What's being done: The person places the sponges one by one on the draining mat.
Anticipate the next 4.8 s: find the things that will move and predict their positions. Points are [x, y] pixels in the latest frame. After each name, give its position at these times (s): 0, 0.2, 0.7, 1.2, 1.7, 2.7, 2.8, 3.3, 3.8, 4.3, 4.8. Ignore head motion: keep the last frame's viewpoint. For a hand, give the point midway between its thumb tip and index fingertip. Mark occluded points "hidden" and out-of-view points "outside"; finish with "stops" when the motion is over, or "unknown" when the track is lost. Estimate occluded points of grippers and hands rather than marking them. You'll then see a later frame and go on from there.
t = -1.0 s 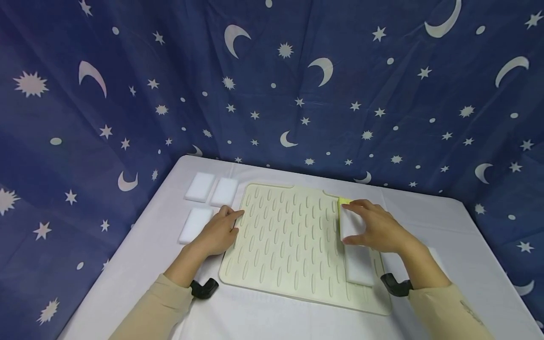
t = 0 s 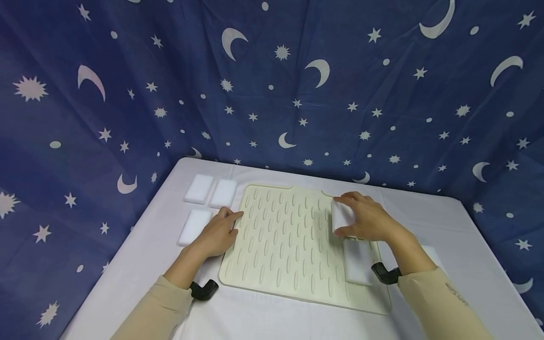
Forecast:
white rectangular sponge: [344, 217] [343, 216] [338, 214] [334, 213] [328, 213] [324, 213] stops
right hand: [334, 215] [332, 214] [328, 212] [323, 211] [318, 210] [314, 210] [314, 211] [313, 211] [316, 211] [324, 210] [336, 211]

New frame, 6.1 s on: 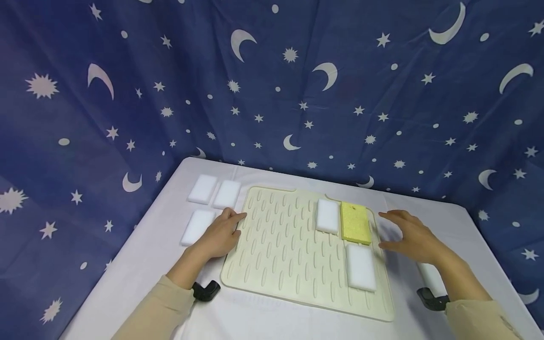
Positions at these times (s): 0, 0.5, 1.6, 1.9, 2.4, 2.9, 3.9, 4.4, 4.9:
white rectangular sponge: [435, 274] [435, 274] [435, 274] [435, 274] [435, 274] [433, 273] [433, 272] [429, 269] [426, 266]
right hand: [377, 229] [389, 236] [412, 252] [416, 255] [421, 266] [424, 269] [424, 271] [421, 268] [417, 266]

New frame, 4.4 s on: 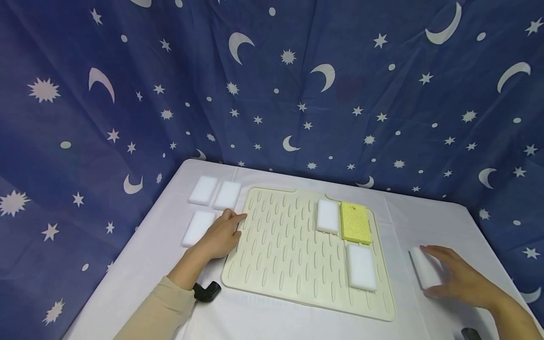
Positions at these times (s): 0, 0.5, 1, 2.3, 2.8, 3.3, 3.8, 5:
white rectangular sponge: [429, 268] [426, 265] [422, 262] [410, 257] [403, 255] [393, 253] [383, 251] [354, 248]
right hand: [422, 268] [417, 265] [412, 264] [398, 259] [391, 256] [382, 255] [373, 252] [344, 250]

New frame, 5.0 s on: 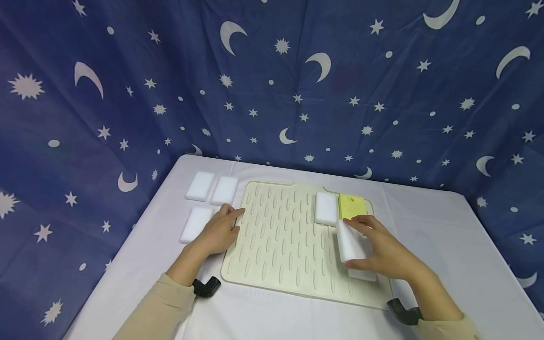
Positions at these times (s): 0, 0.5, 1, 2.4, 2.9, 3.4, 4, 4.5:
white rectangular sponge: [352, 241] [342, 243] [334, 244] [328, 247] stops
right hand: [343, 243] [332, 242] [325, 243] [318, 245] [317, 245] [326, 233] [335, 222] [348, 218]

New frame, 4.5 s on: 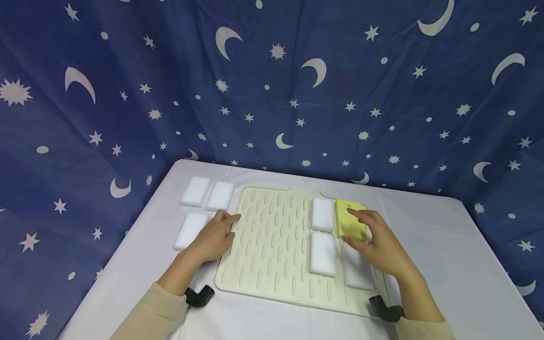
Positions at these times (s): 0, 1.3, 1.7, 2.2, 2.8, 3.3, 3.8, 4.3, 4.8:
left hand: [237, 223] [236, 223] [236, 223] [236, 223] [233, 218] [217, 223] [205, 231] stops
right hand: [344, 224] [372, 234] [369, 238] stops

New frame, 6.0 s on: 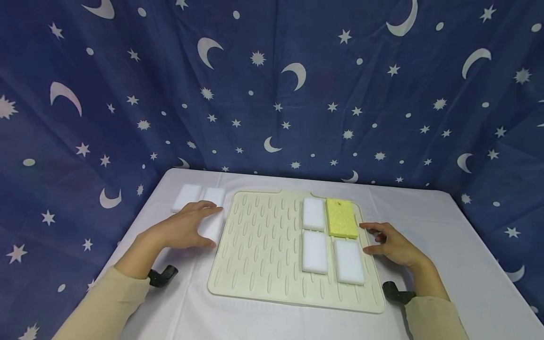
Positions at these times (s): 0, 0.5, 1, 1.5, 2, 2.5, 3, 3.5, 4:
white rectangular sponge: [210, 227] [225, 222] [241, 217] [253, 211] [260, 212] [271, 210] [278, 212] [282, 212] [282, 212]
left hand: [217, 226] [234, 221] [249, 215] [261, 211] [269, 211] [278, 210] [285, 211] [289, 211] [289, 212]

